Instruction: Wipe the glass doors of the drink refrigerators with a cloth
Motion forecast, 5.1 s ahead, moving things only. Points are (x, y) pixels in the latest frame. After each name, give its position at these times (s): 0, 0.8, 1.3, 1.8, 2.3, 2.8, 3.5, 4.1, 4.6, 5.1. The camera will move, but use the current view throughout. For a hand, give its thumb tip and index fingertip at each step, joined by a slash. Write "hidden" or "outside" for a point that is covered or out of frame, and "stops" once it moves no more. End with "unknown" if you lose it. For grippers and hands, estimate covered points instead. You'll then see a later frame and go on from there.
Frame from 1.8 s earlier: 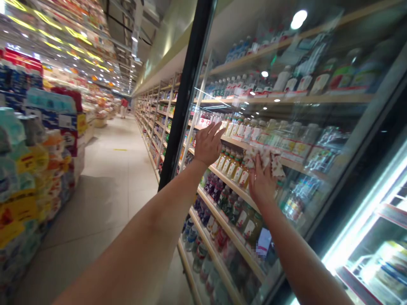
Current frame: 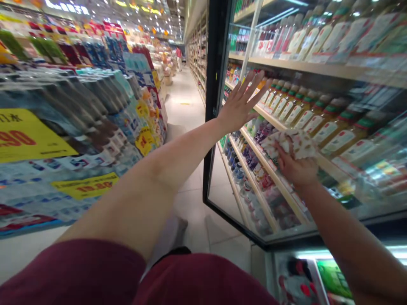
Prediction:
white patterned cloth: hidden (308, 135) (280, 153) (297, 155) (312, 145) (305, 146) (306, 162) (292, 159) (252, 164) (250, 182)
left hand: (260, 117)/(267, 89) (261, 116)/(268, 87) (263, 117)/(262, 86) (260, 117)/(262, 85) (259, 120)/(262, 88) (262, 119)/(263, 88) (265, 123)/(261, 86) (261, 119)/(260, 90) (235, 154)/(237, 143) (235, 159)/(236, 146)

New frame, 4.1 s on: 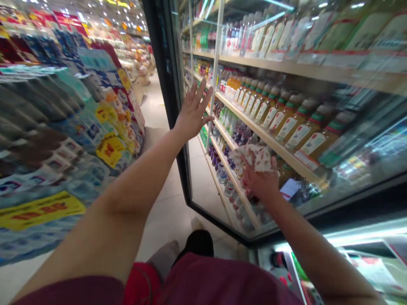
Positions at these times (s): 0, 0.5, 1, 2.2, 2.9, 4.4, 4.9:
white patterned cloth: (253, 158) (224, 165) (226, 183) (222, 178) (220, 173) (234, 180) (229, 177)
left hand: (217, 119)/(213, 89) (208, 156)/(206, 145) (208, 161)/(206, 148) stops
right hand: (248, 168)/(244, 155) (218, 171)/(219, 161) (221, 185)/(222, 179) (217, 182)/(219, 173) (218, 175)/(220, 166) (227, 183)/(230, 174) (222, 177)/(224, 176)

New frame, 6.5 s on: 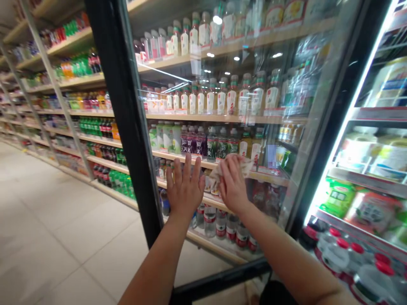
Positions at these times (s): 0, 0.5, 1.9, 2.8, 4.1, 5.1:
white patterned cloth: (233, 167) (243, 168) (248, 98) (249, 75) (251, 64) (246, 86)
left hand: (202, 175)/(199, 157) (202, 175)/(199, 157) (197, 128)/(191, 98) (195, 84)/(186, 45) (194, 64)/(189, 25) (195, 66)/(188, 27)
right hand: (227, 174)/(228, 156) (231, 173)/(235, 155) (240, 108)/(242, 89) (248, 78)/(247, 60) (243, 68)/(233, 47) (230, 103)/(218, 91)

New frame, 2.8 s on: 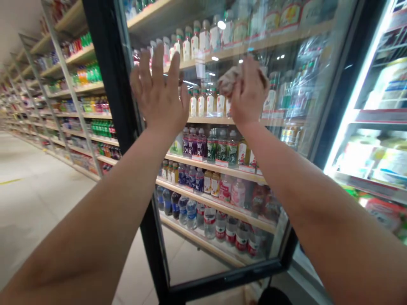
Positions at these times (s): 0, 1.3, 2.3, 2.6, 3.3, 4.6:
white patterned cloth: (240, 80) (241, 71) (236, 92) (263, 71) (282, 79) (278, 85)
left hand: (187, 90)/(178, 56) (186, 72)/(180, 38) (186, 74)/(180, 39) (197, 72)/(182, 35) (190, 73)/(185, 38) (187, 76)/(180, 41)
right hand: (239, 83)/(238, 66) (233, 74)/(224, 55) (221, 107)/(210, 96) (255, 59)/(250, 49) (278, 79)/(279, 52) (272, 96)/(277, 68)

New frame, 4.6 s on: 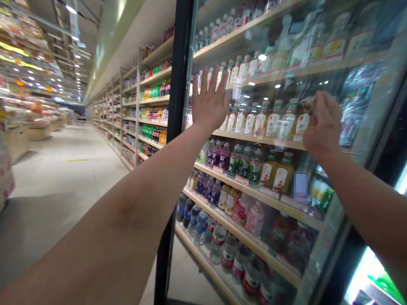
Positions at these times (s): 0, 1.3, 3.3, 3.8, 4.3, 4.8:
white patterned cloth: (316, 108) (292, 89) hidden hidden (278, 118) (302, 125)
right hand: (308, 118)/(316, 93) (287, 101)/(284, 80) unknown

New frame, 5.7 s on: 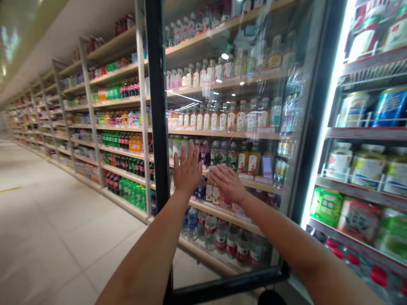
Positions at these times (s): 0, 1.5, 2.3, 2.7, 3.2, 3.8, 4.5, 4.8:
white patterned cloth: (218, 172) (236, 169) (224, 161) (212, 169) (216, 156) (213, 160) (218, 176) (214, 174)
right hand: (222, 178)/(210, 171) (240, 176)/(229, 167) (228, 167)/(221, 154) (217, 175)/(206, 165) (212, 166)/(215, 151) (247, 167)/(248, 154) stops

